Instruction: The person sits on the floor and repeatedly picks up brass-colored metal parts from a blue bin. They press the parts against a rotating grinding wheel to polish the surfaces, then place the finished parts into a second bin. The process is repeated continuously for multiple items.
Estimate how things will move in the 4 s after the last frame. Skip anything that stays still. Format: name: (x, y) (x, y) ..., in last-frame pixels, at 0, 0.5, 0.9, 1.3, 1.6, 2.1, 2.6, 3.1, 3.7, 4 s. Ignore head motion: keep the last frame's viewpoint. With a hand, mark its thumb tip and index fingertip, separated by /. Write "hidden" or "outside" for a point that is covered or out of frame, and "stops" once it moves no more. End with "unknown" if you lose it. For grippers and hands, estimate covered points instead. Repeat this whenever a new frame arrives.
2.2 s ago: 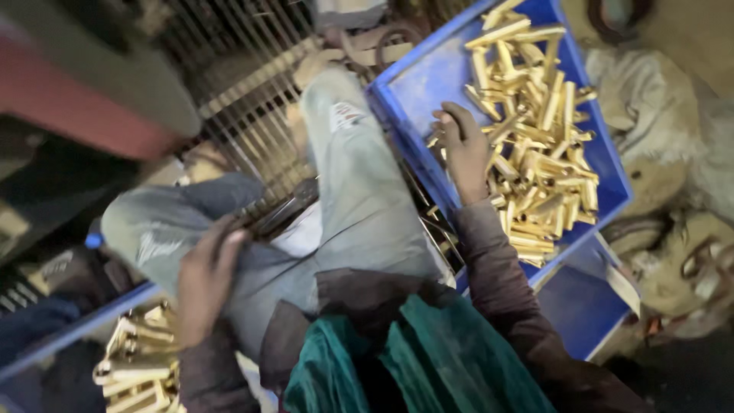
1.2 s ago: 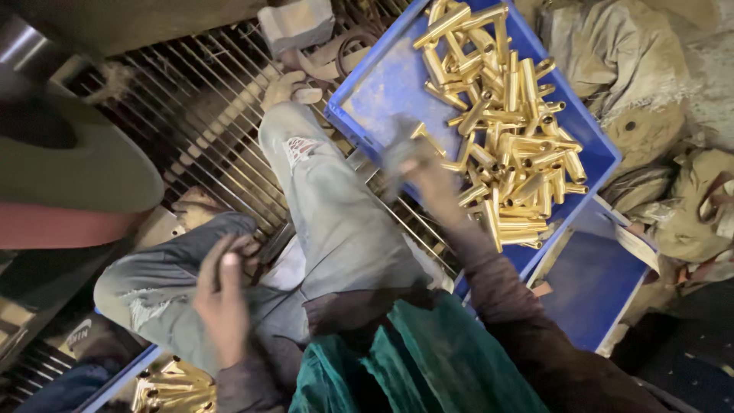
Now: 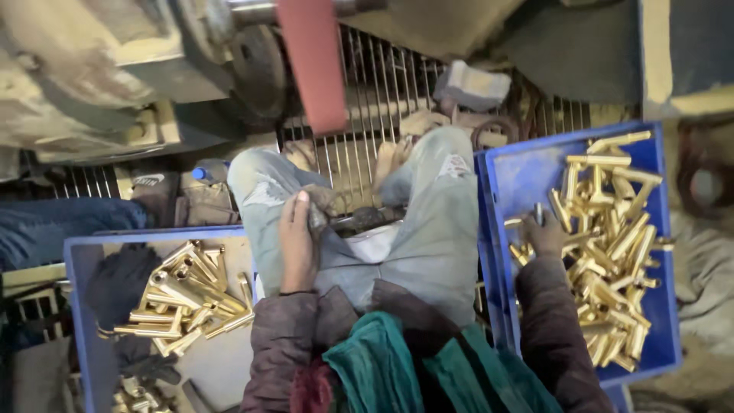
brass faucet body with side arm: hidden hidden (540, 239) (427, 203) (360, 231) (336, 227) (304, 221) (321, 233) (327, 237) (334, 235)
dark metal holding rod: (539, 218) (548, 240) (585, 250) (483, 232) (416, 241) (401, 247) (385, 256) (365, 260) (368, 268) (376, 259)
worn brown hand pad: (321, 202) (325, 203) (337, 199) (378, 202) (322, 220) (320, 207) (288, 187) (295, 191) (310, 196) (313, 196)
left hand: (301, 197)/(315, 193) (305, 196)/(318, 187) (318, 193)/(326, 180) (361, 199)/(368, 178) (299, 214)/(306, 202) (293, 208)/(311, 191) (254, 199)/(272, 188) (265, 199)/(291, 177) (279, 202)/(304, 183) (284, 203)/(299, 180)
right hand: (519, 208)/(528, 208) (526, 233)/(540, 225) (561, 240)/(567, 244) (453, 225)/(462, 216) (393, 246)/(397, 236) (376, 255)/(380, 237) (376, 262)/(384, 235) (350, 263)/(360, 243) (367, 251)/(355, 274) (369, 262)/(363, 259)

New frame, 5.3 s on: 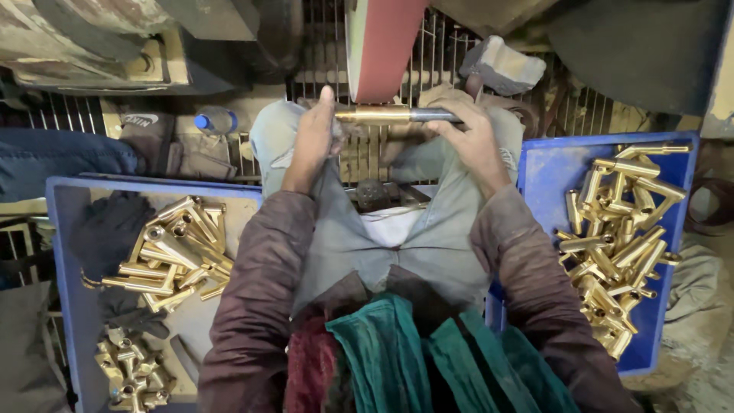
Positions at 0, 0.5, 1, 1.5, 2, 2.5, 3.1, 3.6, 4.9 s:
brass faucet body with side arm: (376, 115) (375, 115) (373, 123) (376, 118) (375, 120) (366, 112) (364, 121) (359, 117) (350, 117)
dark metal holding rod: (435, 115) (428, 113) (419, 120) (433, 119) (419, 119) (421, 110) (410, 120) (413, 116) (424, 112)
worn brown hand pad: (336, 130) (338, 126) (334, 130) (339, 133) (337, 131) (330, 124) (328, 133) (323, 130) (321, 130)
left hand: (325, 90)/(338, 122) (324, 90)/(339, 118) (317, 97)/(335, 132) (323, 95)/(338, 126) (318, 93)/(338, 120) (316, 89)/(333, 112) (310, 99)/(332, 118) (308, 95)/(329, 112) (303, 98)/(323, 106)
right hand: (431, 125)/(434, 110) (427, 121)/(428, 108) (428, 105)/(428, 122) (427, 130)/(432, 113) (426, 107)/(426, 125) (417, 119)/(420, 103) (418, 104)/(418, 123) (409, 123)/(411, 109) (409, 117)/(407, 106)

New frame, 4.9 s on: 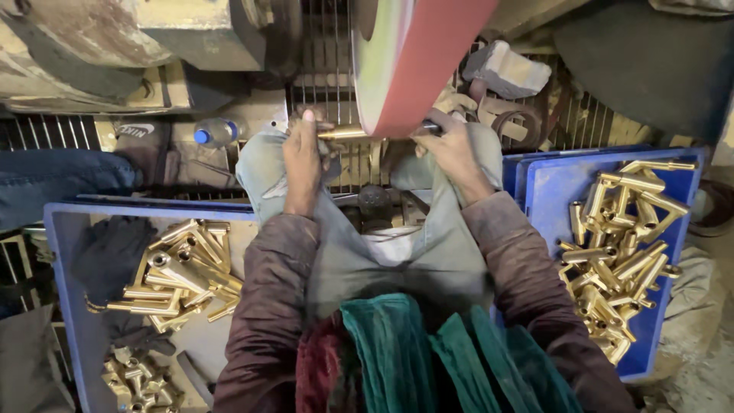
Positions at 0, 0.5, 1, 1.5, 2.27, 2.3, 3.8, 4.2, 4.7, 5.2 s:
brass faucet body with side arm: (353, 133) (362, 135) (368, 135) (367, 130) (345, 128) (344, 127) (346, 132) (376, 142) (381, 135) (351, 129)
dark metal holding rod: (427, 126) (412, 134) (418, 128) (422, 121) (416, 130) (415, 130) (422, 127) (432, 145) (434, 136) (422, 128)
worn brown hand pad: (325, 147) (327, 151) (330, 149) (329, 142) (331, 141) (331, 140) (331, 146) (336, 150) (340, 149) (339, 142)
left hand: (306, 117)/(326, 123) (310, 113)/(330, 130) (313, 117)/(336, 131) (312, 110)/(332, 131) (310, 104)/(326, 131) (310, 104)/(326, 129) (313, 115)/(336, 132) (322, 117)/(346, 138) (326, 116)/(346, 138) (325, 108)/(340, 130)
right hand: (412, 132)/(409, 120) (406, 141)/(411, 124) (413, 143)/(417, 122) (407, 131)/(410, 115) (414, 120)/(412, 133) (414, 119)/(410, 132) (411, 140)/(411, 120) (429, 153)/(430, 132) (433, 146)/(440, 127) (417, 138)/(424, 118)

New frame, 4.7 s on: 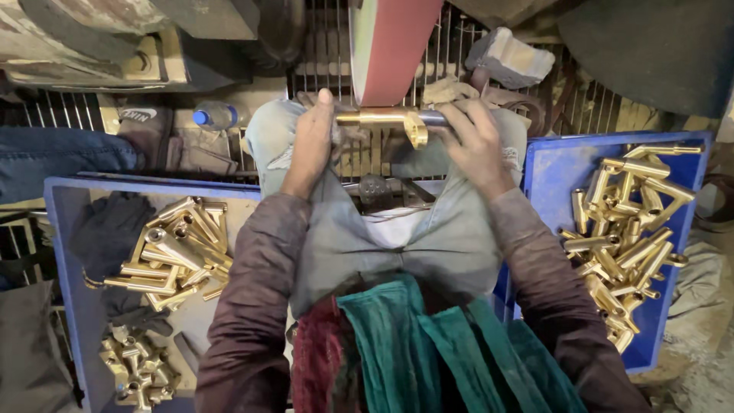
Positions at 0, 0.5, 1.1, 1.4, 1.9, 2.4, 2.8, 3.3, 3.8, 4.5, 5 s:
brass faucet body with side arm: (381, 117) (352, 98) (389, 112) (389, 108) (378, 104) (381, 179) (404, 256) (439, 271) (433, 286) (393, 268) (422, 213)
dark metal holding rod: (436, 118) (424, 111) (437, 128) (433, 117) (427, 110) (424, 196) (445, 234) (433, 224) (419, 230) (417, 236) (437, 240)
worn brown hand pad: (338, 132) (338, 125) (337, 131) (341, 130) (342, 120) (335, 134) (344, 157) (362, 162) (335, 183) (342, 188) (384, 226)
left hand: (324, 96)/(345, 121) (323, 89)/(339, 113) (323, 88)/(337, 122) (326, 90)/(339, 122) (323, 84)/(344, 111) (319, 111)/(347, 129) (331, 140)/(356, 146) (366, 157)/(368, 154) (345, 167)/(333, 181) (342, 156)/(344, 176) (397, 240)/(395, 207)
right hand: (434, 129)/(442, 109) (418, 121)/(426, 101) (430, 138)/(437, 120) (431, 127)/(438, 105) (426, 114)/(428, 109) (415, 207)/(429, 187) (424, 223)/(439, 213) (417, 230)/(430, 207) (407, 234)/(416, 210) (404, 240)/(398, 236) (442, 223)/(423, 243)

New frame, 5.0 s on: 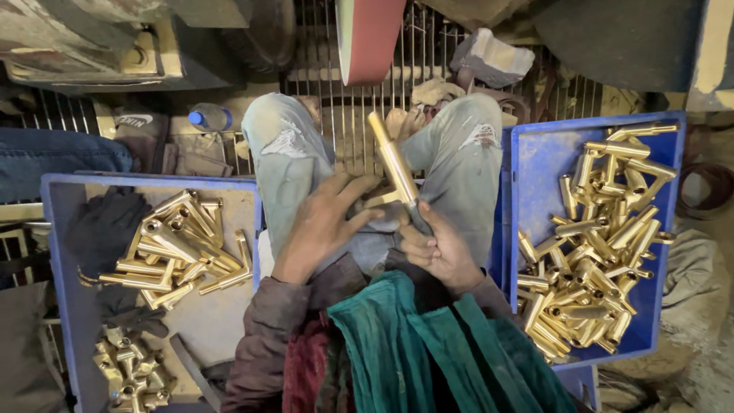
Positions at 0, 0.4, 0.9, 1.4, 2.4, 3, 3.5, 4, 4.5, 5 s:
brass faucet body with side arm: (393, 164) (395, 171) (387, 177) (367, 175) (160, 238) (118, 221) stops
brass faucet body with side arm: (528, 247) (528, 247) (528, 247) (528, 247) (528, 247) (528, 247) (528, 247) (551, 235) (579, 221) (375, 208)
dark metal holding rod: (420, 220) (421, 231) (404, 227) (399, 214) (377, 202) (462, 177) (476, 142) (525, 249) (479, 222) (413, 183)
worn brown hand pad: (365, 197) (368, 188) (358, 185) hidden hidden hidden hidden hidden (356, 173) (360, 159)
left hand: (378, 212)/(375, 178) (381, 211)/(383, 193) (370, 216)/(368, 200) (353, 218)/(344, 204) (172, 234)/(167, 252) (174, 227)/(161, 220) (474, 343)/(528, 329) (451, 243)/(455, 201) (348, 169)/(363, 156) (347, 151)/(351, 144)
right hand: (424, 204)/(406, 224) (422, 217)/(407, 233) (400, 219)/(398, 234) (384, 215)/(386, 216) (379, 208)/(382, 220) (444, 177)/(446, 171) (458, 144)/(459, 147) (517, 244)/(526, 235) (589, 225)/(585, 222) (388, 195)/(386, 193)

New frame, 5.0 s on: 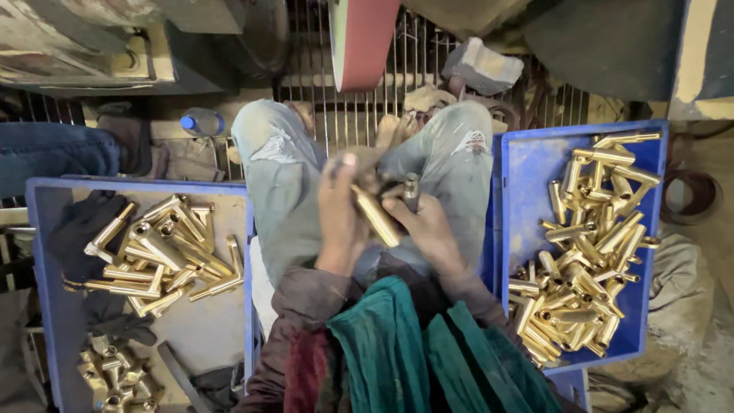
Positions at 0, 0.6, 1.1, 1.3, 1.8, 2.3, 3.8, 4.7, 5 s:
brass faucet body with side arm: (376, 217) (345, 198) (355, 204) (357, 192) (368, 193) (365, 111) (357, 99) (350, 97) (339, 99)
dark metal holding rod: (411, 192) (381, 226) (382, 233) (405, 230) (421, 211) (421, 117) (410, 105) (402, 104) (400, 104)
worn brown hand pad: (360, 168) (317, 148) (328, 152) (320, 139) (324, 181) (318, 132) (320, 120) (312, 121) (312, 118)
left hand: (348, 160)/(351, 153) (292, 151)/(314, 142) (303, 151)/(329, 151) (289, 149)/(322, 143) (324, 170)/(326, 174) (305, 94)/(319, 126) (304, 84)/(317, 114) (300, 87)/(316, 105) (297, 87)/(310, 109)
right hand: (387, 203)/(384, 201) (372, 236)/(382, 215) (382, 232)/(373, 241) (390, 228)/(387, 223) (409, 223)/(410, 197) (417, 127)/(421, 106) (406, 114)/(412, 97) (397, 113)/(402, 94) (394, 112)/(396, 97)

